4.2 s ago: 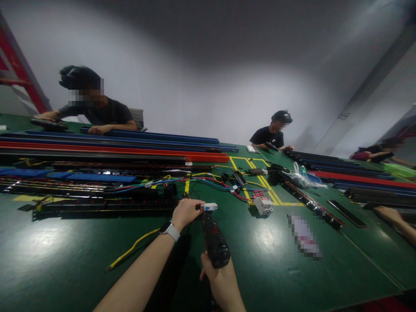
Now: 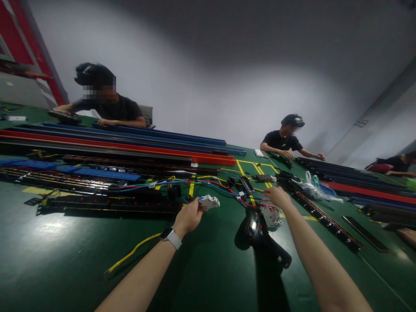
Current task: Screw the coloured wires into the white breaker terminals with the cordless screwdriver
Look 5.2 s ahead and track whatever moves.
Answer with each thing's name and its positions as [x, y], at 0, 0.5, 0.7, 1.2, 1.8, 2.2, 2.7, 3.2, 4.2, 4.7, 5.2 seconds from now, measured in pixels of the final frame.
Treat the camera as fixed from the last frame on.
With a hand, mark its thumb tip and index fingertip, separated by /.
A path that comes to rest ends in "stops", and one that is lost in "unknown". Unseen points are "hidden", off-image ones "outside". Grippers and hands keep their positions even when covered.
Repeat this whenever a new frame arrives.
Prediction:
short red wire: hidden [224, 205] [221, 204] [222, 206] [222, 207] [223, 208] [270, 191] hidden hidden [262, 202] [261, 197]
right hand: [262, 191]/[262, 188] [224, 205]/[220, 201] [222, 204]/[219, 202] [223, 208]/[218, 206] [222, 207]/[218, 206] [222, 209]/[218, 207] [266, 193]/[267, 189] [257, 199]/[257, 196] unknown

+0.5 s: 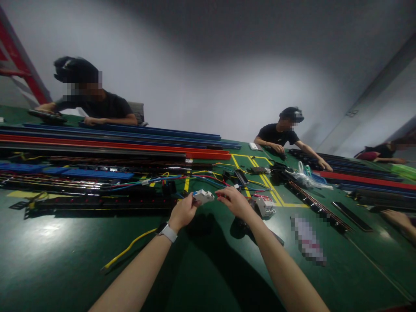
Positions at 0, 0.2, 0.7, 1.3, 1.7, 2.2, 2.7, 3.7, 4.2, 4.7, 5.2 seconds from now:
short red wire: [219, 198] [216, 197] [217, 199] [217, 199] [218, 200] [264, 182] hidden hidden [257, 193] [255, 188] [218, 201]
right hand: [219, 197]/[215, 193] [217, 197]/[214, 194] [217, 200]/[213, 199] [217, 199]/[213, 198] [217, 201]/[213, 200] [260, 184]/[261, 180] [252, 190]/[252, 188] unknown

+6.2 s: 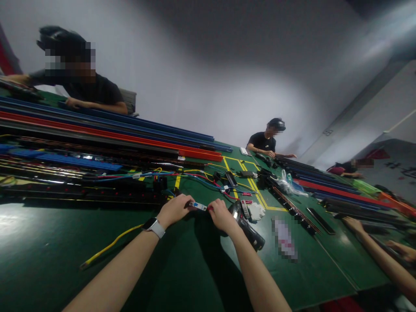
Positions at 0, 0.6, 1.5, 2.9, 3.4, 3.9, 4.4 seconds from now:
black cordless screwdriver: [247, 226] [234, 220] [252, 230] [226, 242] stops
right hand: [210, 209]/[209, 208] [232, 224]/[236, 205] [246, 232]/[243, 224] [214, 248]/[214, 250] stops

